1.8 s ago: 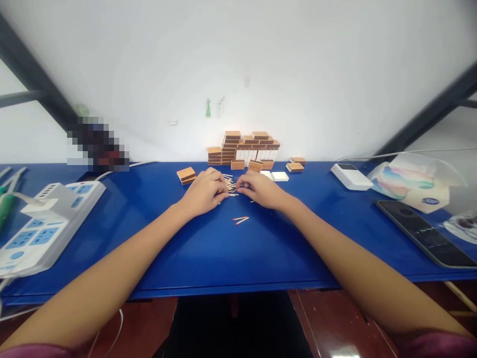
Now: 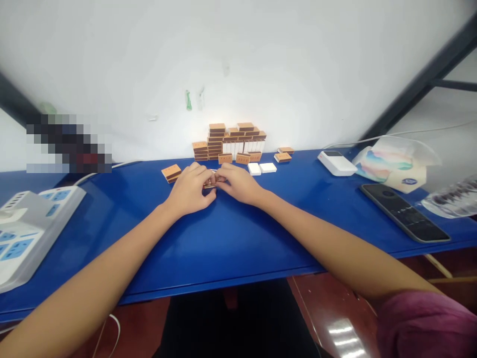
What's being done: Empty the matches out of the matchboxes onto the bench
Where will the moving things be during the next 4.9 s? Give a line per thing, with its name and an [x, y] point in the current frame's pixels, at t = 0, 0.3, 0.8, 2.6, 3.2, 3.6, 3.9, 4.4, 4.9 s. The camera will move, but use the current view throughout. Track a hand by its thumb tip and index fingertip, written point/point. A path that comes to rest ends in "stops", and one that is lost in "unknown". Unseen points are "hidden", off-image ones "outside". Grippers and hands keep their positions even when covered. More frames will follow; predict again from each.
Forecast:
white matchbox tray: [254, 169] [254, 169] [254, 169] [254, 169] [254, 169] [254, 169] [254, 169] [249, 165] [217, 188]
left hand: [213, 187]/[212, 186] [222, 191]/[219, 194] [215, 185]/[216, 183] unknown
right hand: [218, 181]/[217, 183] [230, 173]/[232, 175] [239, 165]/[240, 168] [258, 155]/[259, 158] [256, 157]/[258, 161] [281, 143]/[281, 147] [285, 142]/[285, 147] [249, 170]/[253, 172] [225, 193]/[231, 194]

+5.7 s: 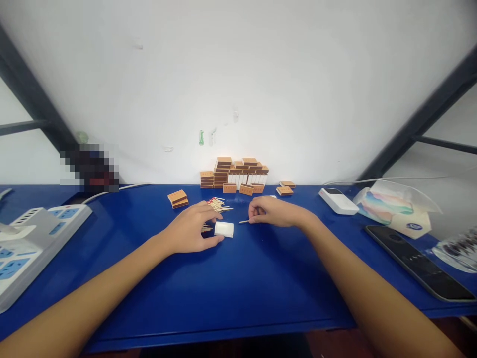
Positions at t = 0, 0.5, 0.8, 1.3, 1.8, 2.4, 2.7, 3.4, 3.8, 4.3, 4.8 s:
white matchbox tray: [224, 229] [225, 230] [225, 230] [224, 231] [224, 226] [223, 228] [222, 228] [229, 242] [237, 257] [233, 249] [228, 235]
single wooden match: [245, 221] [238, 215] [237, 222] [237, 228] hidden hidden hidden hidden hidden hidden hidden
left hand: [223, 238]/[225, 223] [225, 237]/[220, 229] [225, 236]/[220, 228] [224, 237]/[219, 229] [225, 235]/[216, 227] [224, 235]/[217, 228] [225, 236]/[217, 229] [230, 253]/[222, 243] [239, 272]/[229, 256] [234, 261]/[225, 249] [228, 243]/[221, 233]
right hand: [250, 221]/[253, 221] [246, 217]/[248, 218] [240, 213]/[241, 212] [240, 224]/[238, 224] [233, 219]/[236, 222] [231, 226]/[233, 230] [230, 227]/[233, 233] [219, 198]/[218, 198] [213, 210]/[217, 206] [212, 209]/[216, 209] [230, 202]/[233, 205]

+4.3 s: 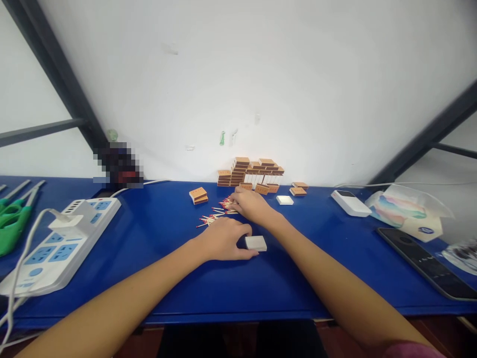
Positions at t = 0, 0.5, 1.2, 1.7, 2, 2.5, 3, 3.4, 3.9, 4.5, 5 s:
white matchbox tray: [256, 243] [252, 229] [257, 222] [263, 225] [261, 220] [295, 213] [294, 215] [246, 194] [239, 193] [301, 219] [305, 218]
left hand: [256, 254]/[245, 243] [249, 237]/[241, 228] [244, 231]/[235, 222] [249, 235]/[240, 226] [247, 228]/[239, 218] [225, 195]/[216, 189] [209, 199]/[197, 198] [206, 198]/[195, 197] [212, 197]/[206, 189] stops
right hand: [230, 205]/[234, 205] [248, 199]/[251, 203] [254, 210]/[257, 213] [239, 204]/[240, 204] [248, 215]/[251, 220] [288, 206]/[287, 208] [292, 221]/[293, 212] [245, 200]/[247, 194] [242, 192]/[238, 199] [287, 208]/[288, 207] [257, 195]/[258, 196]

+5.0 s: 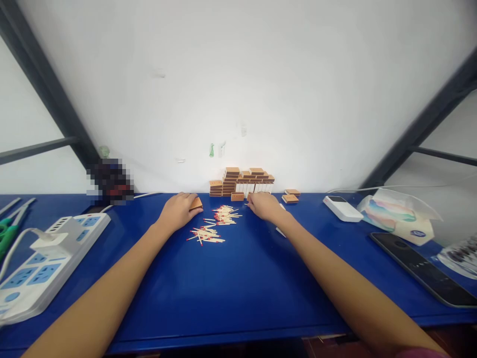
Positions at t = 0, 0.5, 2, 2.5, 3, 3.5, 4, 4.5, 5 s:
orange matchbox: [196, 203] [197, 204] [238, 231] [230, 215] [229, 223] [282, 196] [285, 187] [293, 191] hidden
orange matchbox: [198, 209] [199, 209] [241, 239] stops
left hand: [200, 208]/[196, 201] [202, 209]/[197, 202] [239, 239]/[236, 223] [236, 224]/[231, 208] [235, 234]/[233, 202] [230, 226]/[221, 211] [224, 218]/[218, 208] [227, 223]/[219, 210] [229, 222]/[218, 207]
right hand: [249, 204]/[251, 204] [233, 209]/[231, 209] [239, 212]/[245, 214] [233, 209]/[234, 214] [232, 215]/[238, 224] [278, 190]/[290, 200] [288, 184]/[291, 192] [341, 157]/[331, 160] [316, 149]/[304, 147]

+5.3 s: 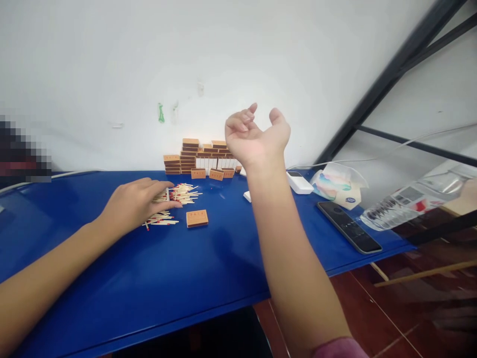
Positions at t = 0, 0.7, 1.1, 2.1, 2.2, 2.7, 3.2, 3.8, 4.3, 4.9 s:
white matchbox tray: [238, 186] [238, 186] [246, 172] [249, 188] stops
white matchbox tray: [163, 195] [163, 196] [161, 195] [160, 197] [161, 198] [159, 196] [161, 198] [160, 199] [167, 199] [177, 192]
orange matchbox sleeve: [248, 175] [248, 175] [250, 173] [254, 171] [254, 172] [253, 175] [245, 163] [239, 169] stops
left hand: [180, 203]/[171, 187] [180, 203]/[170, 187] [178, 202]/[169, 187] [178, 205]/[170, 189] [178, 205]/[170, 189] [178, 204]/[169, 189] [179, 204]/[170, 188] [179, 205]/[170, 186] [187, 223]/[181, 179] [171, 187]/[174, 189]
right hand: [272, 106]/[256, 104] [265, 169]/[268, 170] [248, 173]/[256, 173] [258, 169]/[264, 168] [256, 168]/[261, 168] [254, 167]/[257, 166] [241, 165]/[251, 164] [245, 169]/[243, 169] [164, 200]/[172, 213] [177, 187]/[189, 200]

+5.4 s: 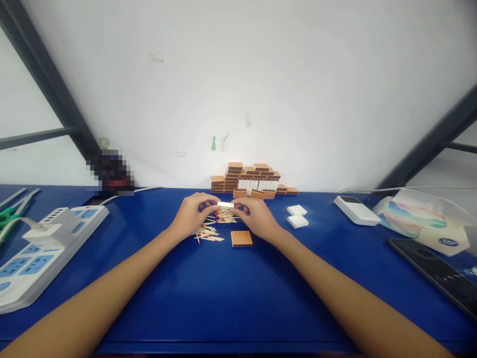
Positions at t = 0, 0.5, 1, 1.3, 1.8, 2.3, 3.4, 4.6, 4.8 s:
white matchbox tray: [225, 205] [228, 202] [306, 182] [314, 193] [307, 210] stops
orange matchbox: [218, 179] [218, 179] [218, 179] [218, 179] [218, 179] [215, 175] [231, 211] [232, 208] [228, 207]
left hand: [219, 205]/[220, 203] [221, 208]/[221, 198] [222, 221]/[222, 223] [221, 219]/[221, 221] [217, 210]/[218, 210] [215, 204]/[215, 204] [233, 218]/[232, 196] [229, 222]/[229, 205] [225, 222]/[226, 205]
right hand: [230, 210]/[229, 207] [236, 205]/[232, 203] [311, 181]/[308, 181] [322, 194]/[319, 198] [306, 197]/[298, 197] [219, 185]/[216, 180] [236, 212]/[223, 205] [245, 218]/[242, 208] [243, 217]/[241, 211]

